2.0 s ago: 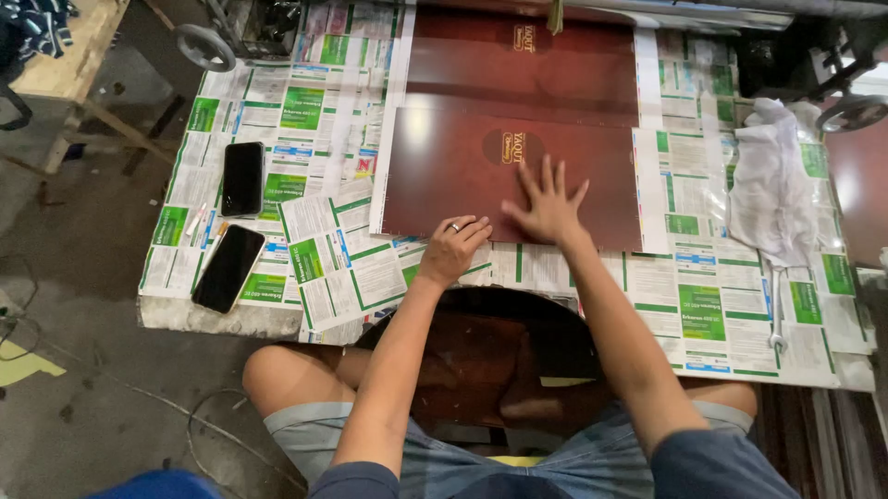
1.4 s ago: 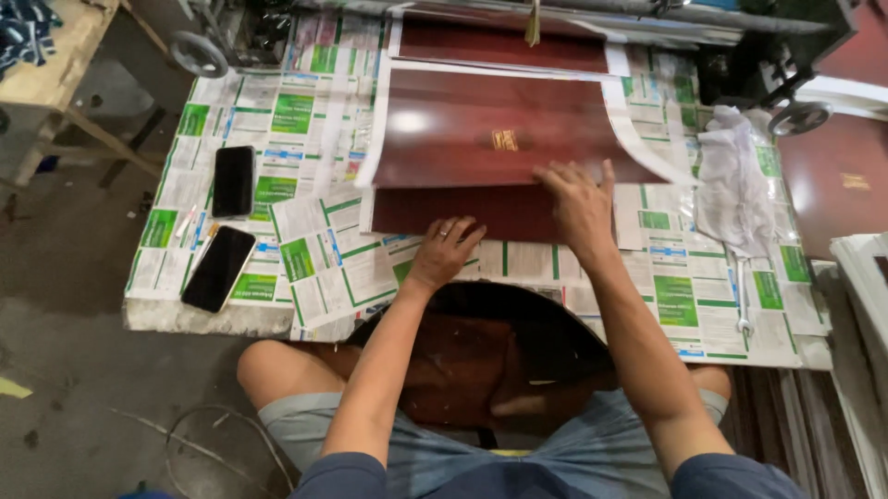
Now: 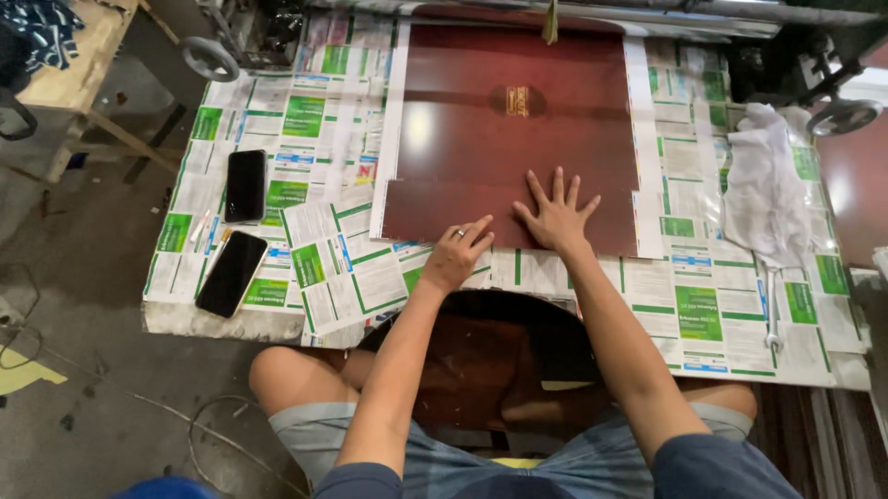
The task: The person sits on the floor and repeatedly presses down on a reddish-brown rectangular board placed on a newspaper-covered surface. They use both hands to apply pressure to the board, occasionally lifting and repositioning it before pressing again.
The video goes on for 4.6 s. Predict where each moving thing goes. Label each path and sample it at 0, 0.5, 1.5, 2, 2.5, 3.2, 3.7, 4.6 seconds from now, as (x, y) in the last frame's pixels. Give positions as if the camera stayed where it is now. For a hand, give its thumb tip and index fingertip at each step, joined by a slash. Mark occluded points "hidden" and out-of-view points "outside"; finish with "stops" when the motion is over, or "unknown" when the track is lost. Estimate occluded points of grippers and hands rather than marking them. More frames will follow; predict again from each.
red-brown printed sheet: (518, 104) (518, 54) hidden hidden hidden hidden hidden hidden
red-brown printed sheet: (508, 218) (506, 160) (519, 130) (514, 105) (515, 57) hidden hidden hidden
red-brown printed sheet: hidden hidden hidden (501, 214) (508, 156) (512, 137) (519, 122) (516, 60)
left hand: (476, 247)/(489, 234) (476, 247)/(487, 233) (482, 243)/(492, 230) (473, 239)/(484, 225) (476, 233)/(479, 221) (491, 247)/(493, 229) (490, 237)/(489, 214) (483, 236)/(484, 221)
right hand: (516, 206)/(533, 172) (502, 202)/(522, 162) (515, 238)/(534, 202) (516, 216)/(535, 179) (512, 219)/(529, 174) (541, 225)/(538, 200) (515, 233)/(536, 192) (517, 262)/(528, 206)

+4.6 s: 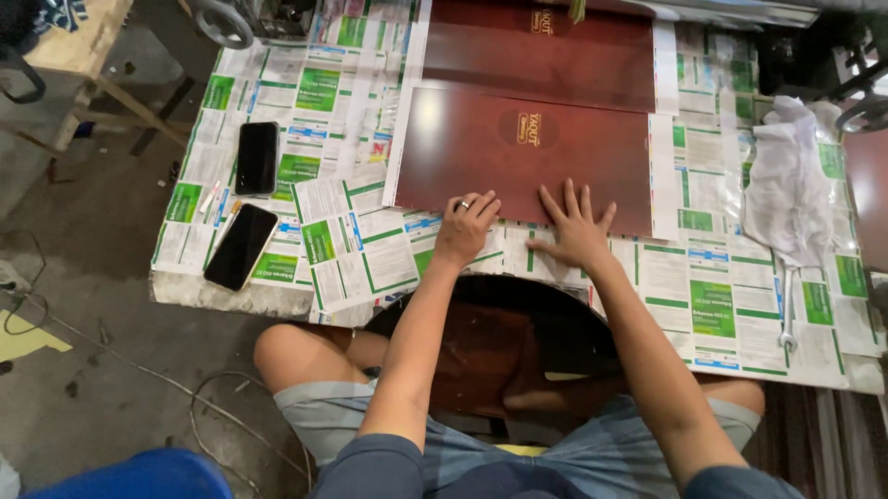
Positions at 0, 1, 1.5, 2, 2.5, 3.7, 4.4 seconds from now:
red-brown printed sheet: (529, 139) (541, 117) (543, 84) (544, 71) (547, 41) hidden hidden
red-brown printed sheet: hidden hidden (527, 185) (527, 185) (533, 139) (544, 100) (546, 38)
red-brown printed sheet: hidden hidden hidden hidden hidden (523, 205) (531, 141)
right hand: (526, 245)/(542, 189) (530, 232)/(553, 193) (530, 194)/(555, 156) (525, 212)/(550, 172) (528, 204)/(549, 162) (536, 211)/(558, 175) (525, 191)/(547, 149)

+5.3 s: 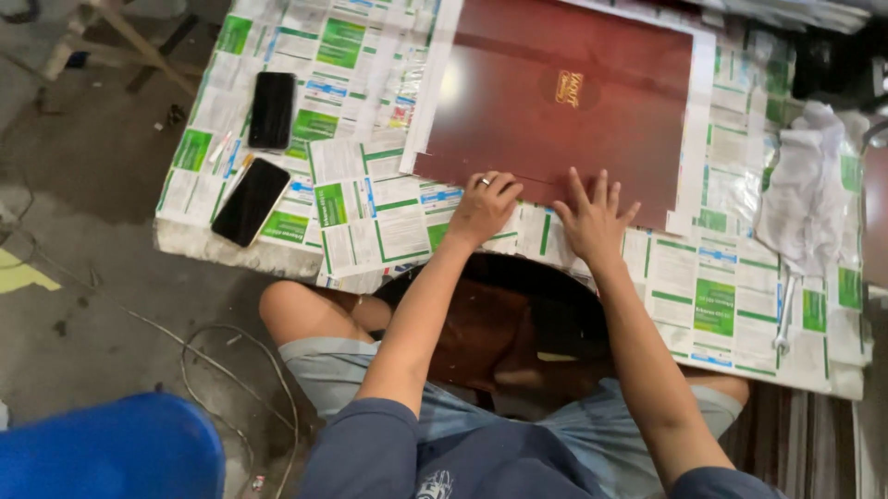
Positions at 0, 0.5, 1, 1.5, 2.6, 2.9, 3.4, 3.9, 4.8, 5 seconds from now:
red-brown printed sheet: (566, 91) (572, 57) (580, 5) hidden hidden hidden hidden hidden hidden hidden
red-brown printed sheet: hidden (536, 175) (547, 118) (572, 72) (569, 37) (578, 12) hidden hidden hidden hidden
red-brown printed sheet: hidden hidden hidden (538, 165) (538, 165) (552, 117) (572, 75) (568, 94) (570, 28) hidden
red-brown printed sheet: hidden hidden hidden hidden hidden hidden (538, 176) (542, 156) (550, 115) (552, 105)
left hand: (516, 203)/(520, 187) (508, 204)/(510, 183) (510, 197)/(508, 179) (511, 202)/(518, 186) (494, 196)/(510, 182) (499, 194)/(511, 181) (511, 201)/(519, 187) (514, 199)/(514, 185) (513, 196)/(513, 178) (511, 192)/(513, 175)
right hand: (555, 203)/(574, 168) (548, 169)/(574, 135) (538, 187)/(558, 146) (598, 170)/(583, 141) (548, 145)/(573, 110) (539, 201)/(560, 152) (608, 169)/(595, 145) (549, 209)/(571, 174) (533, 186)/(561, 139) (549, 204)/(551, 162)

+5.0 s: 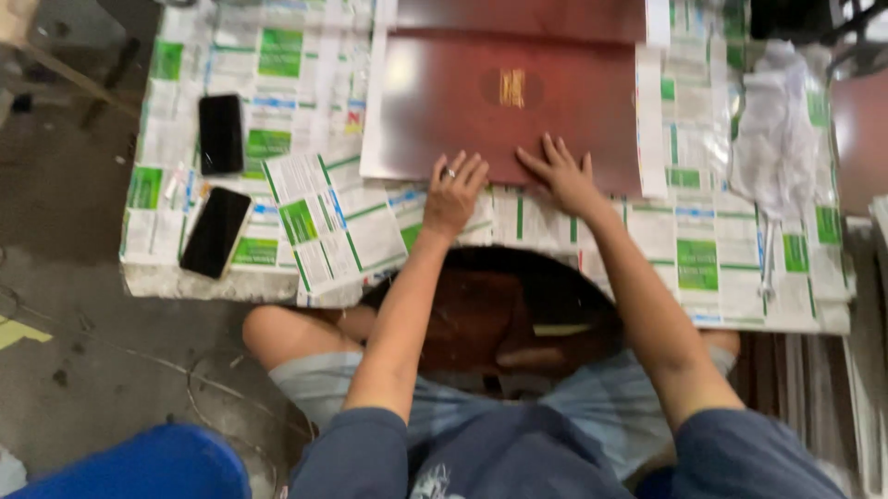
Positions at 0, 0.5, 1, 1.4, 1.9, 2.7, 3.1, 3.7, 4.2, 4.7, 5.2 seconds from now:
red-brown printed sheet: (512, 94) (530, 72) (524, 70) (520, 42) outside hidden hidden hidden hidden hidden hidden
red-brown printed sheet: hidden (514, 171) (514, 171) (514, 171) (520, 111) (514, 81) (511, 49) outside hidden hidden hidden
red-brown printed sheet: hidden hidden hidden hidden hidden hidden (503, 171) (509, 108) (506, 83) (524, 67) (522, 25)
left hand: (484, 186)/(484, 168) (497, 200)/(494, 180) (492, 197)/(492, 180) (487, 199)/(487, 183) (485, 197)/(484, 182) (485, 198)/(488, 184) (487, 198)/(491, 174) (485, 194)/(487, 177) (482, 206)/(484, 194) (489, 194)/(490, 179) (486, 196)/(480, 168)
right hand: (524, 193)/(521, 150) (564, 165)/(551, 145) (525, 193)/(539, 155) (516, 158)/(533, 121) (510, 209)/(512, 164) (518, 196)/(532, 162) (515, 165)/(534, 128) (506, 199)/(520, 148) (550, 167)/(533, 147) (512, 185)/(531, 146) (511, 135)/(530, 96)

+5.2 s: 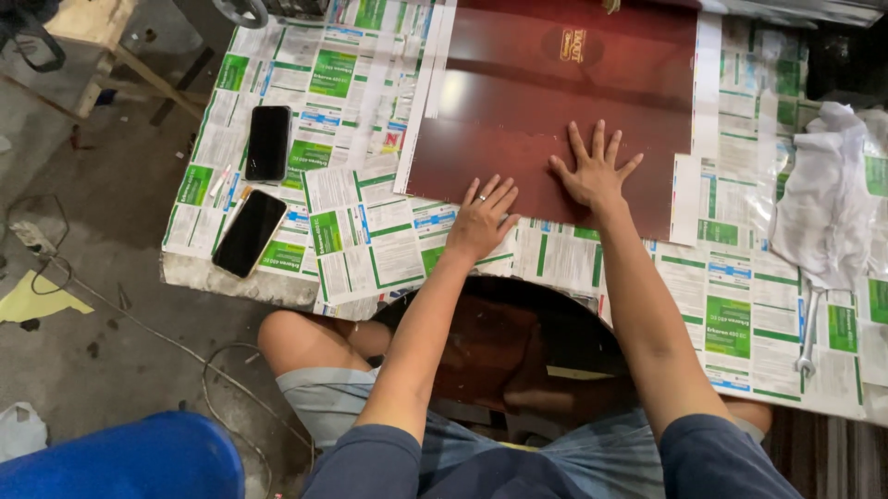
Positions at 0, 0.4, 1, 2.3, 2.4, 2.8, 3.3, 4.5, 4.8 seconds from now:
red-brown printed sheet: (572, 53) (573, 34) hidden hidden hidden hidden hidden hidden hidden
red-brown printed sheet: (541, 175) (544, 135) (547, 102) (571, 35) hidden hidden hidden hidden hidden
red-brown printed sheet: hidden hidden hidden (550, 137) (552, 130) (564, 94) (562, 91) hidden hidden
red-brown printed sheet: hidden hidden hidden hidden hidden (544, 200) hidden (571, 104) (562, 105)
left hand: (518, 217)/(515, 189) (515, 209)/(513, 192) (520, 211)/(522, 198) (519, 214)/(520, 199) (520, 208)/(522, 191) (525, 210)/(526, 192) (522, 213)/(514, 205) (518, 216)/(530, 203) (521, 218)/(525, 205)
right hand: (550, 159)/(573, 122) (550, 226)/(555, 178) (564, 205)/(567, 176) (549, 232)/(554, 182) (570, 224)/(556, 188) (582, 196)/(573, 177) (545, 208)/(569, 169) (602, 164)/(593, 150) (564, 210)/(570, 179)

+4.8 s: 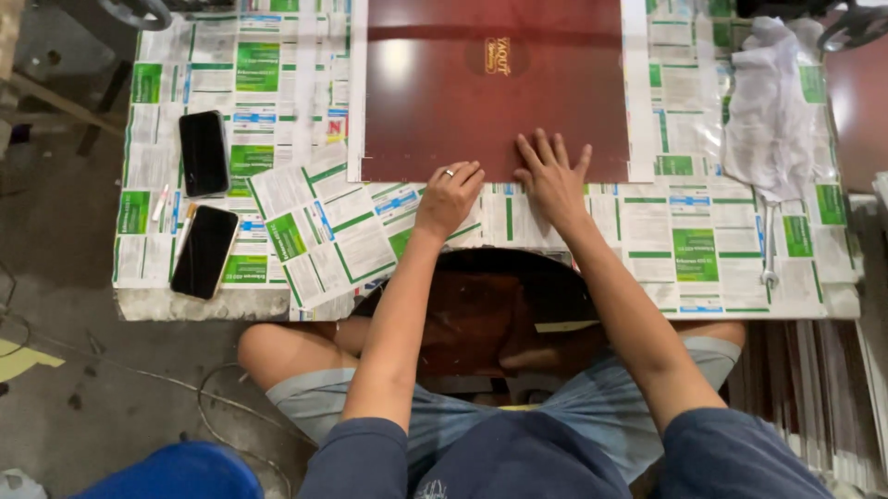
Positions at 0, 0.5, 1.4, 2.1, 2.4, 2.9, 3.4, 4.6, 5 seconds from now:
red-brown printed sheet: hidden hidden (496, 83) (501, 63) (499, 53) (495, 41) hidden hidden hidden
red-brown printed sheet: hidden hidden (500, 158) (500, 158) (500, 158) (495, 103) (507, 76) (503, 20) (502, 5)
left hand: (480, 188)/(481, 174) (483, 188)/(482, 160) (489, 183)/(498, 171) (487, 186)/(487, 172) (491, 186)/(483, 155) (488, 182)/(480, 157) (491, 193)/(497, 178) (487, 188)/(480, 164) (488, 182)/(480, 162)
right hand: (522, 171)/(521, 139) (503, 171)/(521, 128) (539, 133)/(526, 121) (504, 191)/(521, 147) (502, 166)/(520, 120) (495, 173)/(515, 114) (557, 127)/(541, 115) (496, 133)/(519, 90) (499, 128)/(522, 86)

